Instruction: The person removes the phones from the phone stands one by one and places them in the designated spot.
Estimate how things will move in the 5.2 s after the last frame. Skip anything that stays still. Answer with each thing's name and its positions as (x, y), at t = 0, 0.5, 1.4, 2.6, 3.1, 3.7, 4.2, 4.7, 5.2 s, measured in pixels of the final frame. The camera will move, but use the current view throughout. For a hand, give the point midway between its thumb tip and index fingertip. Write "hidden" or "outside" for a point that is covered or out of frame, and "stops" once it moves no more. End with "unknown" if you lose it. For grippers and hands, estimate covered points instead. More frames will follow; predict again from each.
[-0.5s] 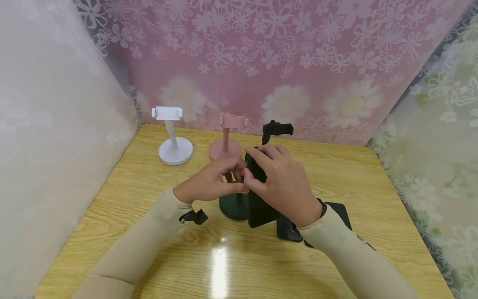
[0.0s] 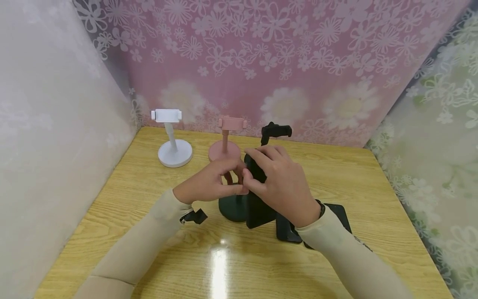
large black smartphone: (260, 192) (260, 191) (261, 189) (283, 212) (337, 208) (371, 228) (367, 235) stops
right hand: (251, 161) (250, 160) (252, 164) (296, 196) (350, 185) (364, 196) (353, 207) (348, 209) (353, 205)

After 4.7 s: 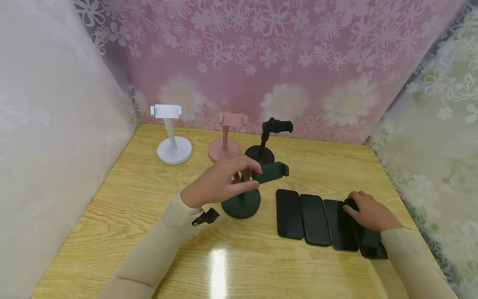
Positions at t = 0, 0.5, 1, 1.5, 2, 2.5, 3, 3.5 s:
dark green phone stand: (242, 198) (242, 198) (243, 198) (244, 199) (246, 198) (245, 199) (244, 198) (256, 197)
left hand: (264, 180) (264, 180) (263, 180) (264, 180) (261, 179) (259, 179) (260, 178) (253, 161)
right hand: (349, 204) (354, 201) (340, 193) (284, 199) (301, 151) (279, 164) (275, 169) (285, 160)

